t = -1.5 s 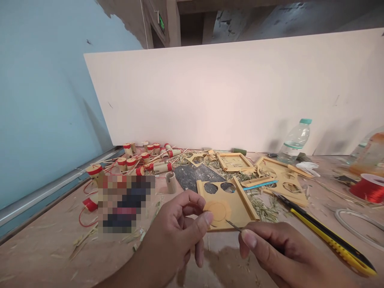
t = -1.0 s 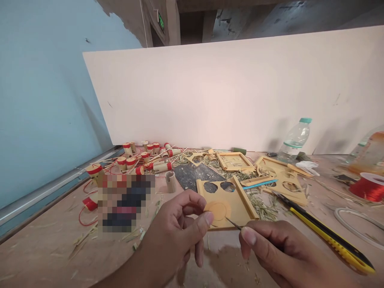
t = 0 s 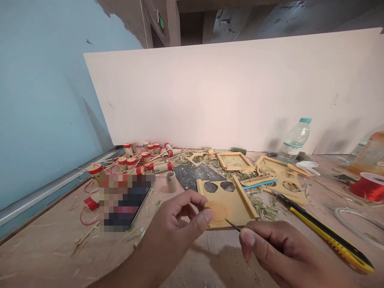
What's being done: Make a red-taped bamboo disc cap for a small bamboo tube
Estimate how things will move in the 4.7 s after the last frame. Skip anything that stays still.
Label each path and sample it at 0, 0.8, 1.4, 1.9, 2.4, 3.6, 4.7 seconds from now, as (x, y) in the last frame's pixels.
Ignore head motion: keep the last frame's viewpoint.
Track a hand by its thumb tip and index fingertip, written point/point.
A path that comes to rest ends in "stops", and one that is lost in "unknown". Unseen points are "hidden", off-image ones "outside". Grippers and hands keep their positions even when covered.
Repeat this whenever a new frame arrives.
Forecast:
right hand: (236, 231)/(255, 269) (237, 229)/(255, 265) (235, 227)/(246, 261) (233, 232)/(250, 262) (236, 228)/(250, 265) (235, 227)/(250, 264) (235, 226)/(246, 262)

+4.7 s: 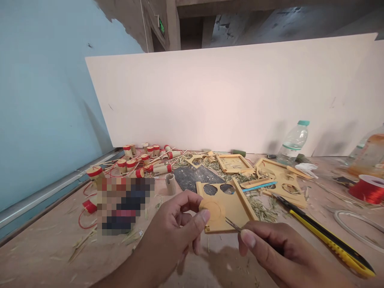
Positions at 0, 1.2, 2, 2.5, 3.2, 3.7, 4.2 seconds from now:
left hand: (214, 206)/(206, 211) (217, 212)/(210, 219) (220, 212)/(211, 216) (220, 214)/(210, 219) (217, 212)/(210, 217) (215, 208)/(206, 214) (217, 211)/(207, 215)
right hand: (235, 229)/(246, 266) (232, 235)/(255, 273) (234, 236)/(250, 269) (235, 234)/(252, 272) (235, 232)/(254, 270) (233, 232)/(249, 268) (236, 235)/(254, 273)

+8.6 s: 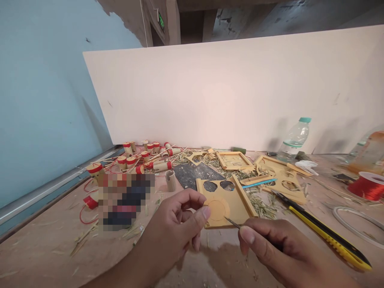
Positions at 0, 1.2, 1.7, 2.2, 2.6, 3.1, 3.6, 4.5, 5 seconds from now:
round yellow disc: (217, 210) (216, 208) (217, 209) (217, 210) (218, 210) (217, 210) (217, 209) (216, 210) (224, 236)
pink-handled thread snips: (238, 226) (240, 227) (239, 227) (240, 227) (240, 228) (239, 227) (239, 227) (240, 225) (258, 222)
left hand: (216, 207)/(207, 211) (215, 207)/(208, 209) (218, 210)/(208, 210) (219, 210)/(209, 210) (219, 212)/(210, 212) (221, 214)/(207, 212) (222, 215)/(208, 212) (219, 209)/(207, 210) (221, 221)/(214, 228)
right hand: (233, 229)/(256, 262) (237, 228)/(254, 264) (236, 229)/(258, 264) (235, 225)/(251, 262) (238, 228)/(259, 265) (236, 227)/(256, 262) (237, 228)/(258, 264) (231, 226)/(245, 254) (231, 228)/(239, 239)

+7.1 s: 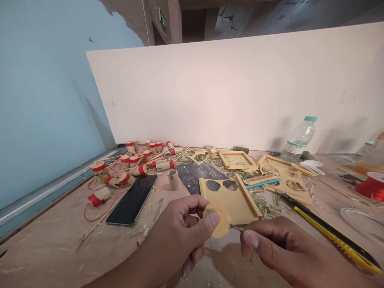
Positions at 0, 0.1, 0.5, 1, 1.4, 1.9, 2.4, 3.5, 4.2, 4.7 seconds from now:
round yellow disc: (217, 221) (217, 221) (218, 224) (218, 225) (218, 226) (218, 226) (218, 226) (226, 244) (232, 248) (233, 249)
pink-handled thread snips: (242, 230) (242, 231) (240, 234) (241, 235) (241, 239) (241, 239) (242, 239) (259, 228) (261, 230) (262, 230)
left hand: (224, 211)/(217, 224) (225, 212)/(216, 225) (226, 215)/(216, 226) (228, 218)/(216, 228) (227, 217)/(216, 229) (226, 220)/(216, 230) (229, 223)/(215, 231) (242, 242)/(226, 242) (232, 224)/(225, 241) (229, 225)/(225, 231)
right hand: (239, 228)/(246, 263) (238, 228)/(247, 263) (236, 234)/(251, 268) (237, 233)/(245, 267) (237, 241)/(246, 274) (237, 237)/(246, 272) (237, 239)/(248, 274) (234, 235)/(244, 250) (232, 247)/(251, 256) (233, 249)/(252, 257)

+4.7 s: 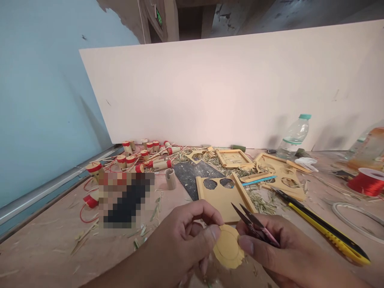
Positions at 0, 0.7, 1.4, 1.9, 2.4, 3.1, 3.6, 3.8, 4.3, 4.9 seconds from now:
round yellow disc: (228, 246) (229, 254) (226, 222) (229, 226) (227, 227) (200, 192) (193, 182) (188, 184) (192, 187) (201, 181)
pink-handled thread snips: (256, 226) (254, 229) (257, 216) (257, 216) (255, 216) (235, 254) (230, 257) stops
small plain bamboo tube: (170, 178) (170, 178) (170, 178) (170, 178) (170, 178) (170, 178) (170, 178) (170, 178) (191, 185) (238, 199)
left hand: (224, 222)/(220, 228) (235, 235)/(226, 239) (228, 226)/(220, 234) (223, 217)/(217, 226) (229, 226)/(221, 234) (201, 193)/(197, 202) (194, 182)/(187, 194) (188, 177)/(180, 193) (188, 179)/(186, 195) (204, 183)/(196, 182)
right hand: (228, 245)/(246, 253) (227, 254)/(244, 257) (232, 219)/(246, 236) (234, 219)/(250, 235) (230, 220)/(248, 236) (240, 268)/(234, 263) (214, 201)/(212, 207) (186, 170)/(187, 164) (172, 183)/(172, 178) (250, 181)/(248, 175)

